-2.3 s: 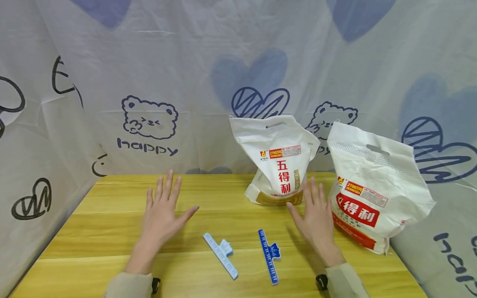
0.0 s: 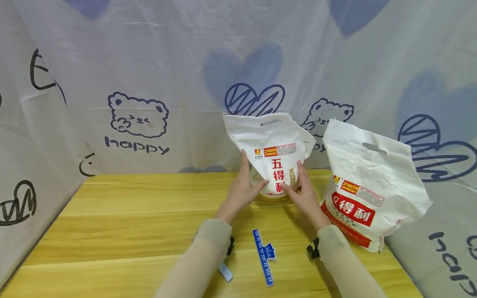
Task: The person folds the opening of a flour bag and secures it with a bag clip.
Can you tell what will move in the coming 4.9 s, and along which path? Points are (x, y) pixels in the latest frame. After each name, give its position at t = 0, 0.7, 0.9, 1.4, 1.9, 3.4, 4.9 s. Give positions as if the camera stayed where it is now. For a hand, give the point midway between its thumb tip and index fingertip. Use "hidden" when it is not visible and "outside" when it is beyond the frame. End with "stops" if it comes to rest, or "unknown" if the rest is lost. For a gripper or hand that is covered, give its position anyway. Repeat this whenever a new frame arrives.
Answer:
white flour bag with gold band: (272, 158) (272, 158) (269, 158) (256, 156) (240, 155) (176, 157) (142, 162)
left hand: (253, 164) (260, 168) (257, 168) (245, 168) (230, 167) (166, 170) (128, 178)
right hand: (287, 171) (286, 172) (283, 172) (271, 171) (258, 170) unknown

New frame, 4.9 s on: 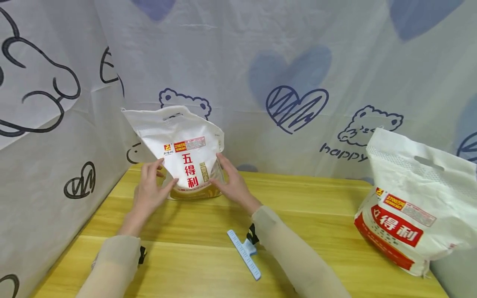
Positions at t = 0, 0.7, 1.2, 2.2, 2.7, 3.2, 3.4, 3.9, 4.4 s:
left hand: (172, 167) (174, 133) (189, 110) (193, 115) (191, 122) (187, 125) (185, 127) (181, 134) (180, 138)
right hand: (214, 165) (221, 140) (219, 130) (215, 131) (216, 133) (215, 136) (214, 138) (212, 143) (209, 145)

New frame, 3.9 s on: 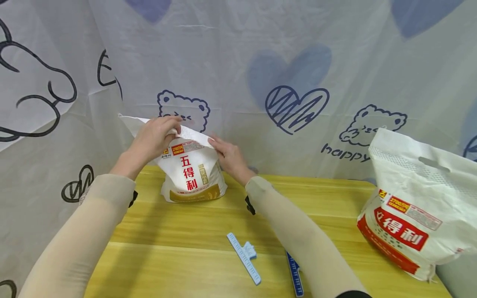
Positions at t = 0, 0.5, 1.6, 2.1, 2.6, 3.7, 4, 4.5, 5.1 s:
right hand: (211, 144) (208, 147) (211, 145) (212, 145) (219, 144) (241, 175) (245, 189) (249, 216) (249, 241)

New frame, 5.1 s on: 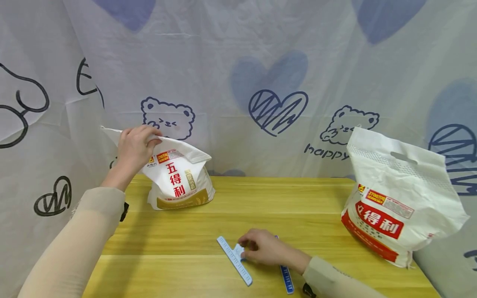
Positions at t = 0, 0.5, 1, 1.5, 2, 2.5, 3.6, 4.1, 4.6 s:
light blue bag clip: (236, 260) (234, 260) (238, 259) (241, 256) (240, 248) (235, 232) (223, 184) (216, 169) (207, 157)
right hand: (238, 243) (238, 247) (240, 246) (239, 240) (237, 234) (235, 220) (228, 181) (222, 167) (216, 157)

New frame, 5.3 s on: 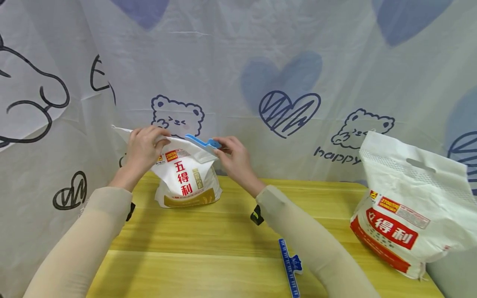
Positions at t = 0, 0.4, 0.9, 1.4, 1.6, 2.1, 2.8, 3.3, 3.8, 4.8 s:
light blue bag clip: (203, 146) (196, 141) (190, 140) (186, 141) (185, 142) (186, 142) (190, 143) (195, 145) stops
left hand: (171, 139) (171, 139) (171, 139) (170, 138) (169, 138) (170, 136) (171, 137) (175, 135) (187, 139) (250, 169)
right hand: (213, 145) (207, 142) (202, 141) (198, 142) (197, 143) (198, 144) (201, 144) (214, 143) (241, 145) (314, 175)

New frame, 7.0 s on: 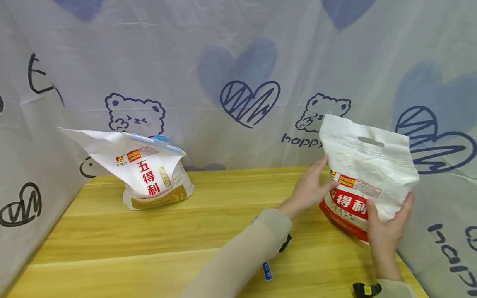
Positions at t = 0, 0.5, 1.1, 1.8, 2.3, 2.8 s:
white flour bag with red label: (366, 180) (365, 180) (364, 180) (339, 172) (314, 166) (287, 160)
left hand: (326, 166) (329, 168) (327, 170) (308, 165) (286, 162) (261, 159)
right hand: (381, 193) (382, 193) (386, 194) (366, 185) (340, 174) (316, 163)

